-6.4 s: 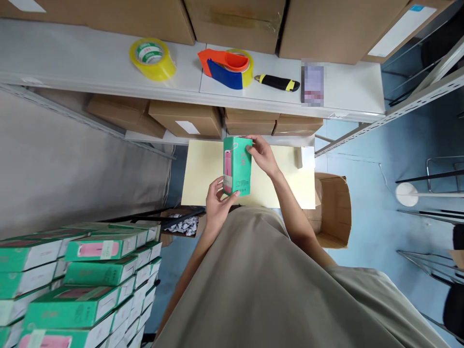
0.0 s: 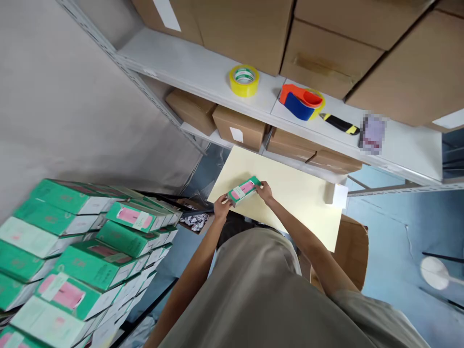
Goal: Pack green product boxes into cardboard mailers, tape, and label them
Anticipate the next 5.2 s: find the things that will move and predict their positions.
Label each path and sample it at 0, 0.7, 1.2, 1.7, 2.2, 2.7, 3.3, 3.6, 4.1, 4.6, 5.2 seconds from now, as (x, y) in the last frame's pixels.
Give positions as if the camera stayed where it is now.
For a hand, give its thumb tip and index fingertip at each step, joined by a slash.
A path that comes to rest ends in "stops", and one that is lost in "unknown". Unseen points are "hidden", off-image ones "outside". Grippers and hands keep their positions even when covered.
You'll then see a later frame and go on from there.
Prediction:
green product box with pink bottle picture: (244, 189) (237, 166) stops
brown cardboard mailer box: hidden hidden outside outside outside outside outside (209, 259) (281, 197) (284, 196) (286, 191)
left hand: (234, 195)/(230, 192) (223, 211)/(221, 210) outside outside outside outside outside/(51, 325) (172, 257)/(172, 240) (253, 189)/(253, 180) (259, 194)/(256, 186) (272, 201)/(271, 192)
right hand: (254, 185)/(256, 184) (228, 179)/(227, 177) (111, 298)/(123, 286) outside outside outside (189, 278)/(212, 249) (267, 250)/(274, 239) (302, 215)/(304, 207) (308, 205)/(308, 203) (290, 215)/(295, 199)

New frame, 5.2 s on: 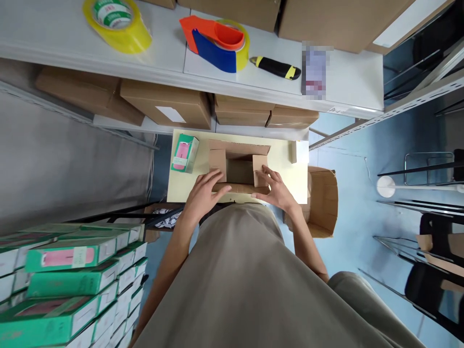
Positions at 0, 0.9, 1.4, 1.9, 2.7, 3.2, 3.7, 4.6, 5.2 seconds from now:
brown cardboard mailer box: (239, 168) (242, 173) (236, 173) (225, 175) (231, 175) (228, 171) stops
orange and blue tape dispenser: (216, 43) (216, 43) (216, 43) (216, 43) (216, 43) (212, 39) (209, 56) (226, 163) (246, 167)
left hand: (227, 184)/(226, 174) (222, 173)/(217, 165) (217, 170)/(224, 176) (207, 171)/(209, 171) (215, 168)/(208, 160) (178, 75)/(182, 58) (171, 139)/(179, 130) (216, 188)/(217, 184) (237, 159)/(236, 155)
right hand: (251, 192)/(255, 172) (266, 168)/(266, 166) (260, 168)/(258, 159) unknown

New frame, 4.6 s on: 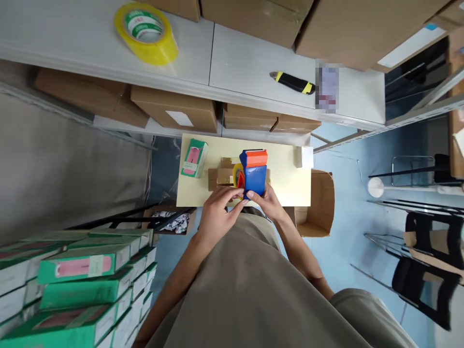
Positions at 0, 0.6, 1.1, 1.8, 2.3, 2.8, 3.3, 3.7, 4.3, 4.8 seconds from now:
orange and blue tape dispenser: (252, 173) (268, 179) (269, 182) (248, 197) (256, 188) (250, 181) (249, 178) (249, 181) (295, 182) (282, 176)
left hand: (246, 197)/(245, 193) (272, 173)/(266, 167) (265, 181)/(268, 182) (237, 184)/(235, 186) (210, 183)/(209, 186) (213, 177)/(211, 180) (218, 175)/(214, 176) stops
right hand: (245, 192)/(247, 191) (267, 200)/(263, 187) (270, 202)/(266, 191) (251, 210)/(254, 202) (255, 197)/(265, 197) (247, 189)/(260, 186) (245, 187)/(257, 184) (245, 191)/(255, 187) (294, 188)/(306, 188) (278, 181)/(281, 180)

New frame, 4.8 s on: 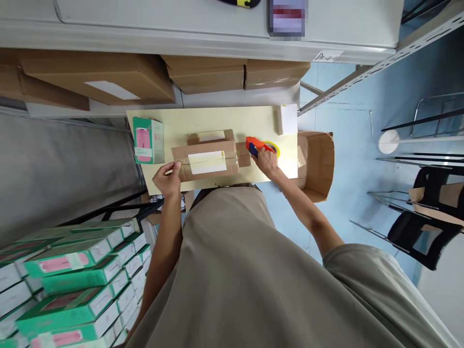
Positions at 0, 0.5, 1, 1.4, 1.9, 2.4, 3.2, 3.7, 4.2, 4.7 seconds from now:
brown cardboard mailer box: (208, 159) (208, 159) (210, 158) (199, 147) (205, 155) (208, 160) (199, 152) (199, 156) (187, 168) outside
orange and blue tape dispenser: (262, 148) (265, 152) (268, 155) stops
left hand: (177, 162)/(175, 165) (177, 164)/(175, 164) (190, 163)/(185, 166) (170, 178)/(166, 165) (171, 161)/(172, 150) (167, 164)/(171, 162) (199, 173)/(181, 154) (167, 158)/(139, 145) (137, 188)/(132, 178) outside
right hand: (253, 156)/(259, 154) (255, 156)/(261, 151) (228, 155)/(239, 148) (230, 160)/(231, 159) (224, 146)/(231, 144) unknown

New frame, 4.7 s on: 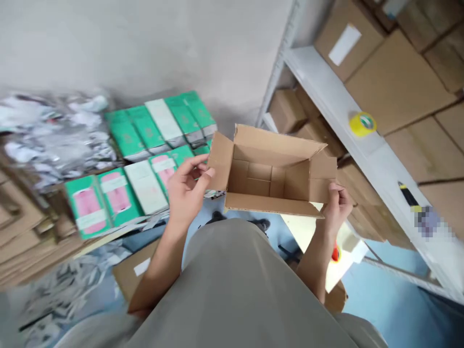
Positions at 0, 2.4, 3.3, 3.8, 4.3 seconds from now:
brown cardboard mailer box: (270, 174) (125, 163) (125, 163) (96, 167) (89, 165)
crumpled white paper wad: hidden (36, 130) (176, 173) stops
right hand: (333, 184)/(327, 191) (65, 150)/(70, 107) (140, 162)/(127, 135) (121, 148)/(119, 135) (117, 154)/(112, 140)

